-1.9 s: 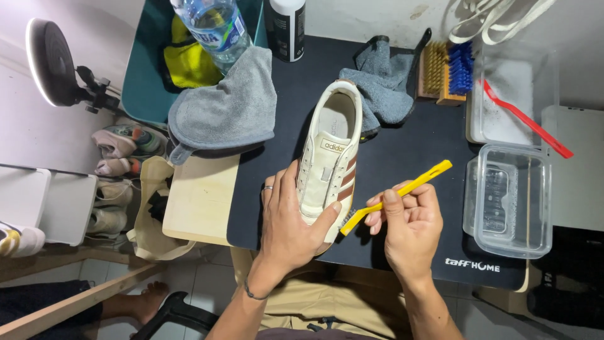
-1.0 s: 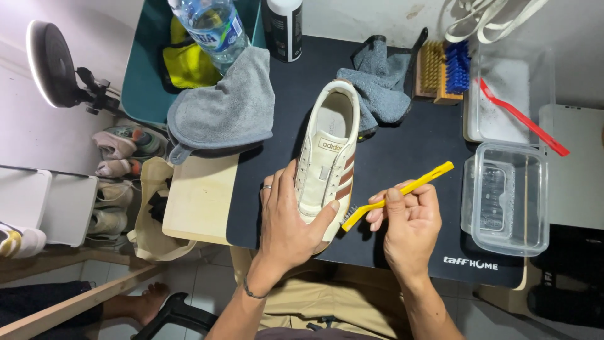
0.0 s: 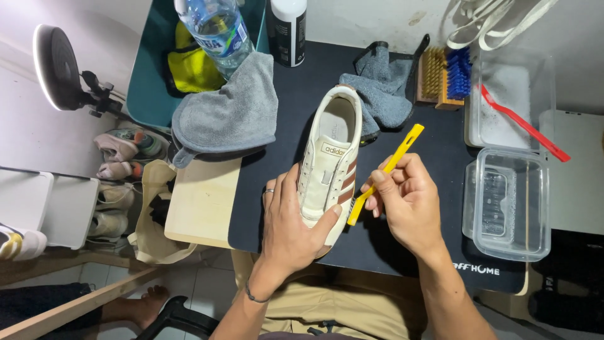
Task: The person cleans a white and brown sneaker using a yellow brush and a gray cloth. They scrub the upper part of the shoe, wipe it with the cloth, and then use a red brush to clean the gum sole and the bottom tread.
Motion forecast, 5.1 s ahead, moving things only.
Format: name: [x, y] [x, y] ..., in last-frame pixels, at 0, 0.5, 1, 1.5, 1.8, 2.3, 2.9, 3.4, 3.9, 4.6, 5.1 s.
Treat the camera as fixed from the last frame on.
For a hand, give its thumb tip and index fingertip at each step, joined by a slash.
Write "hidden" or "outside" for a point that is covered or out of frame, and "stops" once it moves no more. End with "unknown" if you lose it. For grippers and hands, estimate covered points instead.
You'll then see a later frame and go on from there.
yellow brush: [385, 171] [398, 165] [399, 193] [378, 213] [392, 204] [404, 193] [386, 175] [405, 164] [389, 178] [388, 205] [456, 197]
right hand: [377, 172]/[379, 170] [393, 161]/[394, 161] [394, 187]/[394, 186] [371, 213]/[375, 214] [388, 201]/[392, 203] [398, 188]/[400, 188] [383, 171]/[383, 171] [401, 159]/[399, 160] [385, 174]/[385, 174] [383, 202]/[384, 206] [448, 192]/[447, 195]

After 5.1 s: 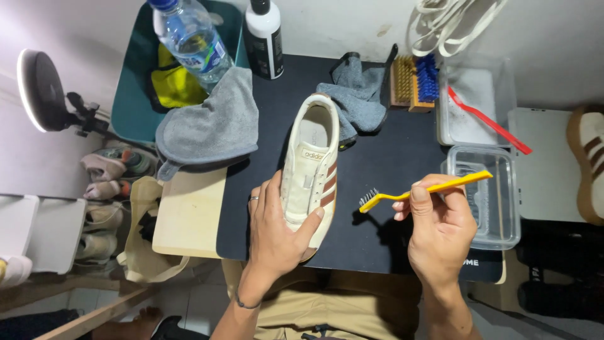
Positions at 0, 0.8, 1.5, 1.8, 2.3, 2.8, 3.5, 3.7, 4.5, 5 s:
yellow brush: [427, 191] [452, 144] stops
gray cloth with dark trim and yellow underside: [358, 99] [358, 99] [342, 81] [351, 103] [370, 160] [375, 174] [370, 191] [370, 194] [368, 185] [366, 185]
right hand: [418, 187]/[417, 190] [457, 157]/[449, 132] [345, 119]/[343, 91] [347, 125]/[351, 114] [350, 188]/[339, 170] [338, 201]/[331, 196] [333, 228]/[327, 223] [334, 237]/[324, 233] [349, 202]/[346, 197] [346, 202]/[344, 200]

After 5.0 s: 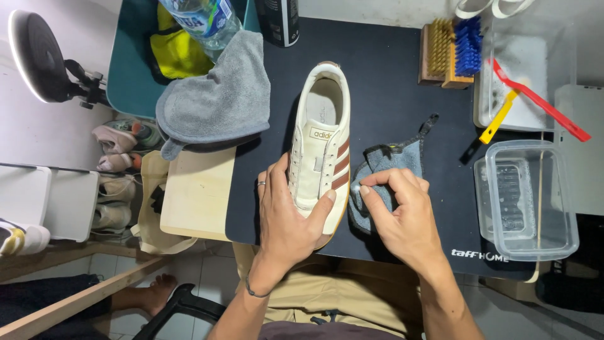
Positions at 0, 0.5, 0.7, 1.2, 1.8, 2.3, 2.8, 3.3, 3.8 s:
right hand: [366, 191]/[364, 188] [358, 199]/[362, 196] [361, 194]/[361, 192] [352, 194]/[347, 199] [349, 192]/[346, 196] [350, 193]/[347, 196] [351, 186]/[348, 186] [343, 217]/[341, 219] [359, 195]/[359, 194]

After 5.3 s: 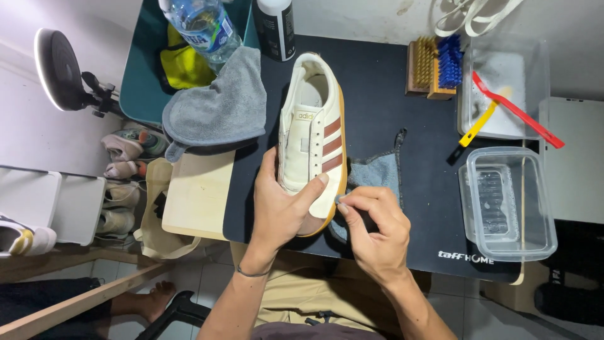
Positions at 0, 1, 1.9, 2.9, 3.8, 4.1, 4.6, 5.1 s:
white sneaker with brown stripes: [312, 144] [309, 155] [331, 151] stops
gray cloth with dark trim and yellow underside: [375, 179] [352, 207] [375, 123] [379, 131] [392, 115] [380, 140] [345, 171] [291, 202]
left hand: [329, 181]/[291, 146] [319, 191]/[283, 156] [389, 165]/[387, 155] [337, 78]/[321, 60] [339, 96]/[343, 77] [343, 93]/[337, 96] [313, 150]/[325, 117] [248, 233]/[256, 178]
right hand: [342, 203]/[341, 202] [357, 216]/[361, 199] [415, 93]/[413, 69] [459, 76]/[440, 79] [436, 127]/[451, 102] [451, 77]/[445, 71] [368, 171]/[372, 120] [322, 187]/[328, 143]

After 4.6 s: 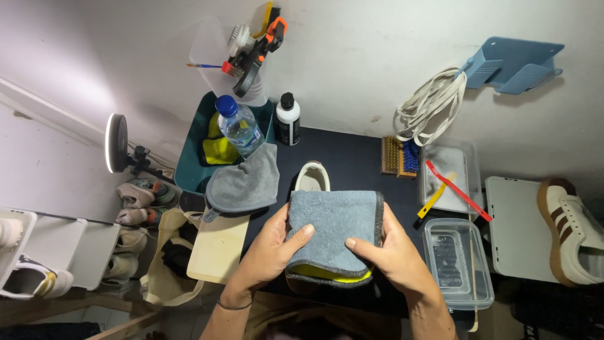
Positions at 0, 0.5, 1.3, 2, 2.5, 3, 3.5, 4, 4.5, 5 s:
white sneaker with brown stripes: [311, 179] [311, 179] [311, 179] [305, 226] [330, 220] [336, 215] stops
gray cloth with dark trim and yellow underside: [334, 234] [294, 256] [234, 242] [225, 246] stops
red brush: [458, 191] [458, 191] [458, 191] [458, 191] [458, 191] [451, 183] [445, 182] [453, 174] [449, 177] [464, 181]
left hand: [313, 226]/[321, 202] [269, 279]/[273, 239] [194, 241]/[181, 225] [281, 231]/[279, 216] [326, 230]/[312, 214] [328, 227]/[316, 208] [331, 232]/[315, 205] [341, 229]/[321, 198] [417, 237]/[420, 212] [441, 219]/[436, 192]
right hand: [348, 239]/[351, 203] [318, 248]/[322, 218] [240, 266]/[249, 266] [326, 233]/[335, 213] [351, 236]/[350, 221] [461, 199]/[456, 200] [466, 190]/[471, 182] [471, 182]/[468, 174] [465, 183]/[463, 178] [480, 188]/[479, 185]

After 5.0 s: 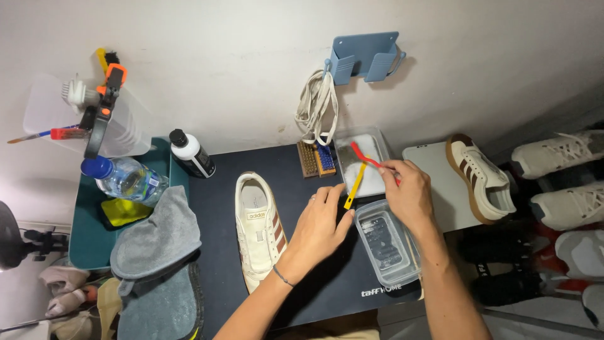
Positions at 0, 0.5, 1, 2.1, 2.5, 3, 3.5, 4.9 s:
red brush: [375, 164] [386, 191] [385, 192] [382, 191] [377, 193] [389, 193] [386, 194] [378, 237]
left hand: [351, 213]/[342, 187] [364, 221]/[338, 182] [359, 211]/[347, 182] [358, 208]/[355, 192] [358, 209]/[355, 193] [357, 210]/[354, 191] [357, 210]/[351, 187] [273, 252]/[226, 218]
right hand: [382, 170]/[381, 167] [396, 203]/[395, 198] [393, 209]/[391, 203] [388, 208]/[387, 201] [384, 212]/[383, 204] [391, 213]/[393, 202] [390, 214]/[391, 202] [383, 258]/[379, 246]

